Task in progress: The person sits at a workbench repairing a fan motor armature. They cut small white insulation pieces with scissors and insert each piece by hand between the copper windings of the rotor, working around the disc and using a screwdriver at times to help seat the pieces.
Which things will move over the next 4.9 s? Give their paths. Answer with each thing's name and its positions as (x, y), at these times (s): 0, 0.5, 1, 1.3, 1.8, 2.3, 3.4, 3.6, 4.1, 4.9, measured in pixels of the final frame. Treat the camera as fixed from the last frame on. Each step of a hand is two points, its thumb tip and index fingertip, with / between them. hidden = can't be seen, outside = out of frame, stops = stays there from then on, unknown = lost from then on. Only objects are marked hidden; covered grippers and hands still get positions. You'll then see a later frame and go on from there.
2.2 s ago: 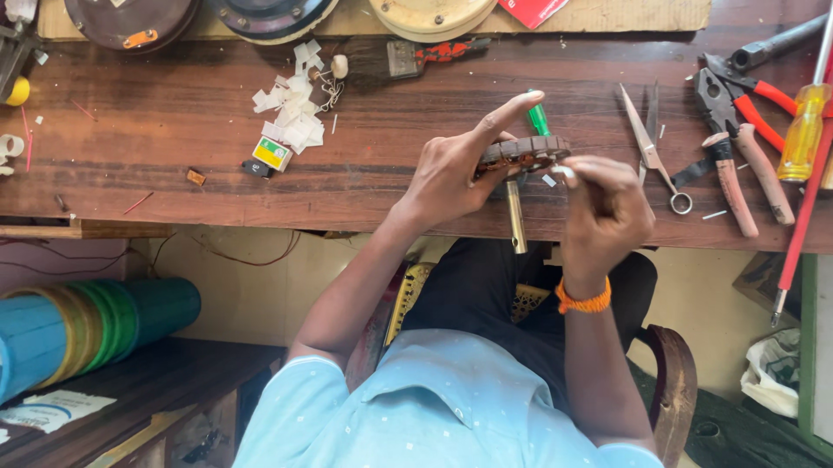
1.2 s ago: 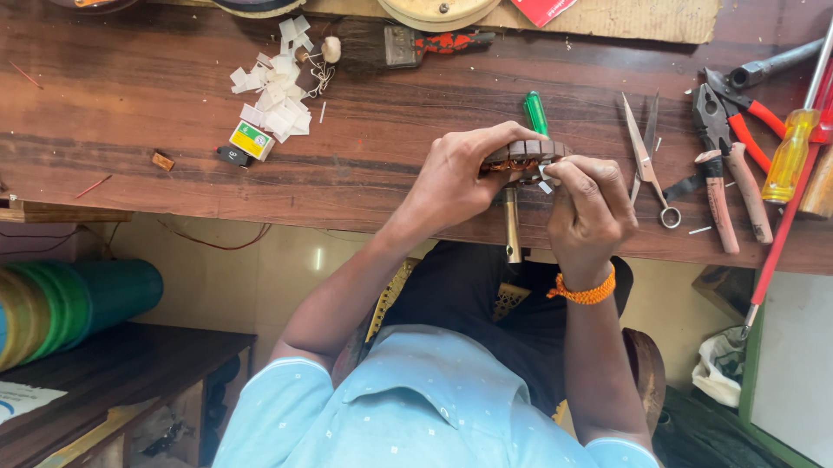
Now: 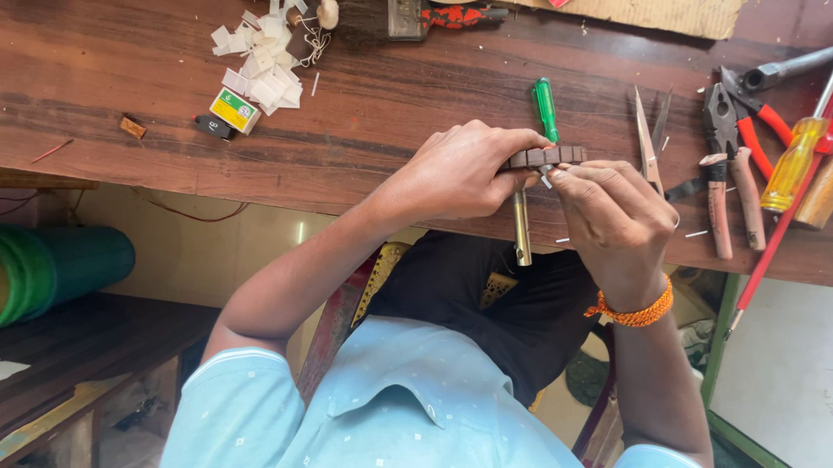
fan motor armature with copper windings: (541, 159) (547, 153) (553, 145) (551, 134) (537, 176) (531, 195) (523, 204) (521, 203) (519, 208) (525, 202)
small folded white insulation piece: (545, 172) (549, 169) (545, 177) (543, 181) (538, 190) (536, 209) hidden hidden hidden hidden
left hand: (532, 175)/(548, 148) (540, 175)/(548, 148) (546, 171)/(544, 153) (545, 163)/(541, 144) (530, 205)/(538, 158) (537, 214)/(519, 175) (530, 234)/(512, 203) (528, 235)/(510, 204) (526, 242)/(511, 212) (535, 233)/(521, 199)
right hand: (564, 178)/(560, 173) (560, 169)/(554, 167) (574, 172)/(561, 162) (561, 155)/(554, 145) (532, 191)/(554, 141) (530, 208)/(549, 155) (525, 228)/(549, 173) (521, 224)/(543, 178) (520, 226)/(543, 193) (546, 218)/(572, 170)

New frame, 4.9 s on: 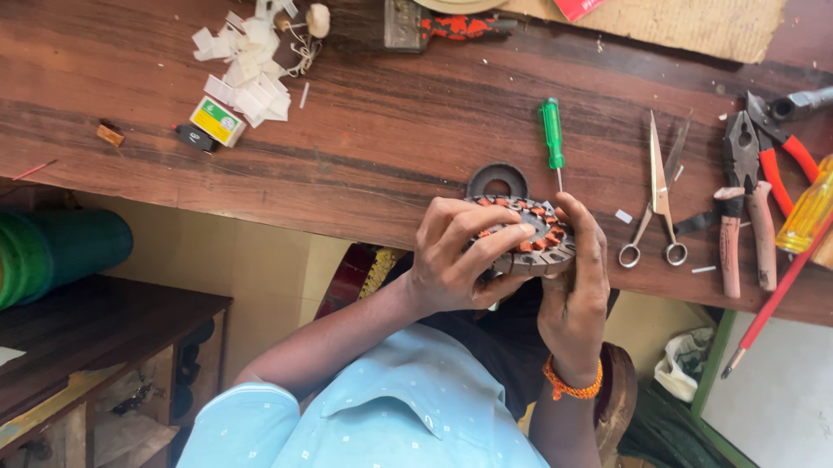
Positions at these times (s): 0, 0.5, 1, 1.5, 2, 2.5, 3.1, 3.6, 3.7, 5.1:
fan motor armature with copper windings: (523, 231) (525, 226) (525, 192) (501, 200) stops
green and yellow matchbox: (217, 122) (217, 122) (217, 122) (217, 122) (217, 122) (217, 122) (214, 114) (216, 114) (197, 126) hidden
left hand: (531, 267)/(518, 235) (489, 239)/(516, 218) (506, 215)/(546, 195) (250, 95)/(216, 66) (282, 100)/(244, 74) (262, 96)/(207, 28) (270, 128)/(256, 117) (273, 120)/(257, 110) (272, 117)/(254, 108) outside
right hand: (544, 250)/(574, 203) (549, 234)/(554, 200) (651, 232)/(660, 222) (653, 245)/(658, 239) (652, 250)/(656, 242) (651, 251)/(652, 243) (650, 273)/(657, 262) (654, 273)/(655, 263) (654, 273)/(654, 262) (648, 272)/(662, 250)

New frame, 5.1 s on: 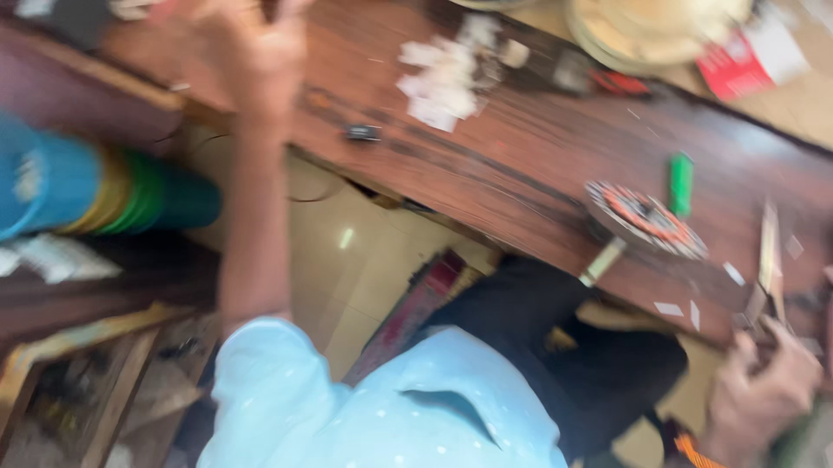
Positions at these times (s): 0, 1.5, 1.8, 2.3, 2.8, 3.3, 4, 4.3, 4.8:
metal scissors: (769, 279) (575, 352) (575, 350) (577, 348) (571, 354) (691, 387) (647, 348) (643, 352) (710, 338)
white insulation paper square: hidden (603, 312) (601, 307) (605, 307) (600, 308) (599, 323) (598, 341) (606, 334) (623, 320)
left hand: (306, 6)/(281, 18) (607, 301)/(600, 301) (604, 295)/(600, 296) (606, 294)/(603, 295) (605, 292)/(600, 295) (585, 356)/(634, 320) (591, 341)/(599, 332) (593, 336)/(594, 330) (609, 313)/(632, 304)
right hand: (743, 350)/(762, 330) (549, 423)/(524, 357) (540, 425)/(524, 363) (540, 423)/(528, 364) (535, 413)/(529, 376) (601, 371)/(625, 341) (581, 343)/(598, 330) (581, 335)/(597, 329) (614, 325)/(638, 313)

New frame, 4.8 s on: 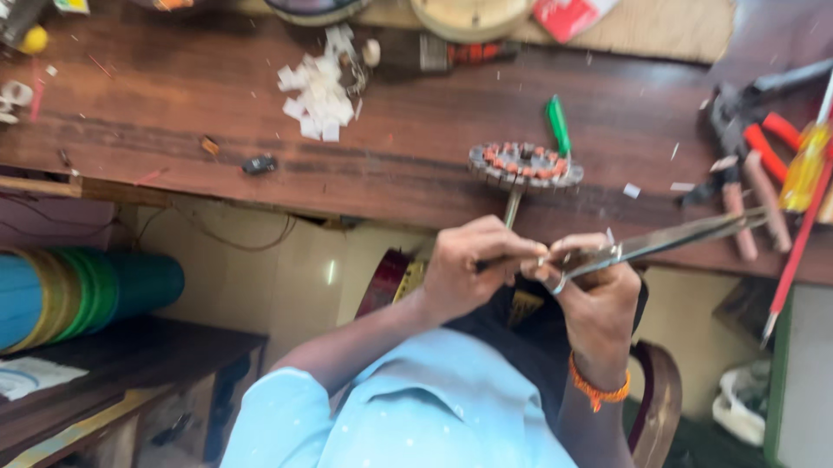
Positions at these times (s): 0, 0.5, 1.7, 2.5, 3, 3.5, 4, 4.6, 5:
metal scissors: (622, 252) (517, 277) (512, 280) (525, 274) (518, 283) (519, 280) (666, 244) (653, 194) (664, 167)
white insulation paper square: (541, 261) (509, 226) (495, 220) (518, 222) (515, 233) (513, 232) (493, 231) (532, 263) (540, 257)
left hand: (523, 258)/(536, 243) (508, 213)/(509, 211) (494, 206)/(496, 206) (509, 220)/(515, 203) (508, 229)/(509, 218) (508, 230)/(508, 218) (479, 218)/(488, 210) (518, 255)/(525, 222) (525, 249)/(534, 230)
right hand: (541, 269)/(558, 251) (499, 359)/(485, 303) (501, 348)/(495, 324) (497, 356)/(487, 300) (489, 360)/(486, 318) (495, 357)/(492, 322) (630, 293)/(666, 251) (652, 238)/(655, 225) (552, 260)/(573, 241)

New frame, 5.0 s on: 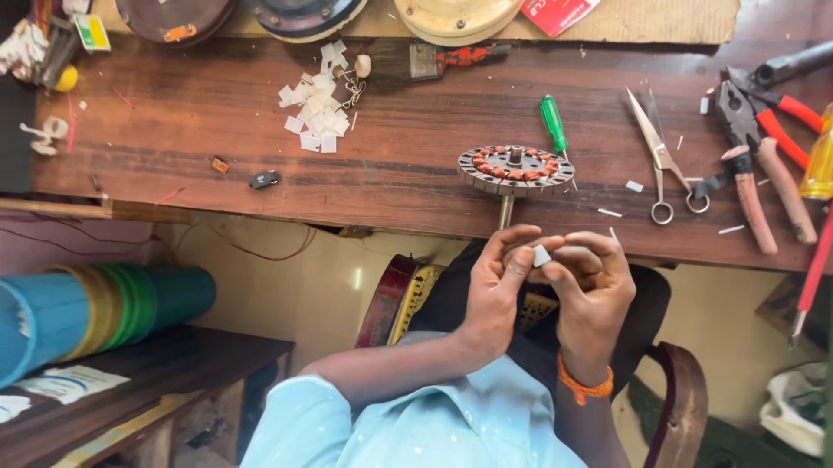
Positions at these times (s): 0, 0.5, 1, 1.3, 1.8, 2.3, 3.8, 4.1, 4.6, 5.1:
metal scissors: (660, 153) (660, 153) (660, 153) (660, 153) (660, 153) (660, 153) (690, 229) (635, 287) (567, 308) (572, 308)
white insulation paper square: (540, 256) (556, 276) (555, 279) (554, 281) (568, 274) hidden (548, 274) (583, 257) (568, 271) (569, 272)
left hand: (523, 249)/(533, 229) (544, 275)/(549, 265) (554, 299)/(559, 286) (544, 277)/(548, 268) (554, 273)/(560, 263) (541, 288)/(544, 275) (545, 265)/(550, 263) (575, 258)/(583, 244) (569, 264)/(569, 261) (574, 265)/(571, 264)
right hand: (552, 259)/(573, 239) (557, 279)/(570, 270) (560, 291)/(579, 292) (556, 278)/(569, 275) (568, 270)/(579, 266) (548, 276)/(561, 282) (671, 289)/(716, 250) (578, 333)/(578, 300) (543, 378)/(535, 328) (549, 381)/(542, 346)

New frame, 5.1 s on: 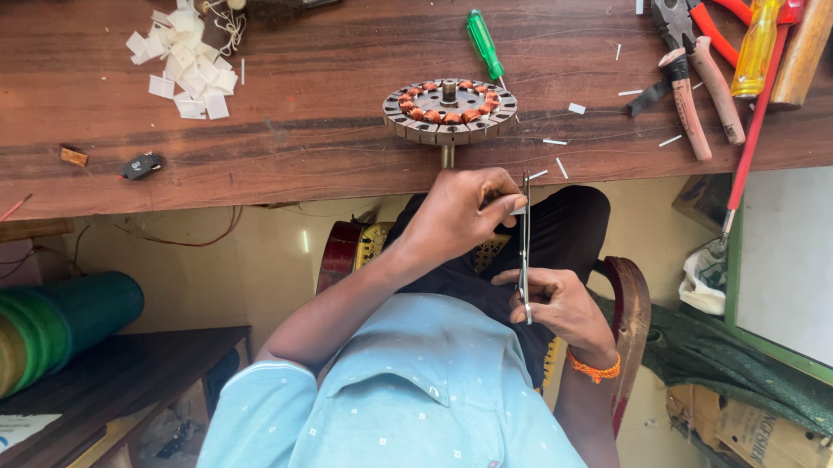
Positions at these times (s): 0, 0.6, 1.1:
metal scissors: (525, 243) (651, 130) (610, 86)
left hand: (524, 201)/(520, 201) (504, 205)/(514, 191) (507, 216)/(502, 210)
right hand: (512, 317)/(501, 284) (613, 188)/(653, 141) (530, 213)/(529, 194)

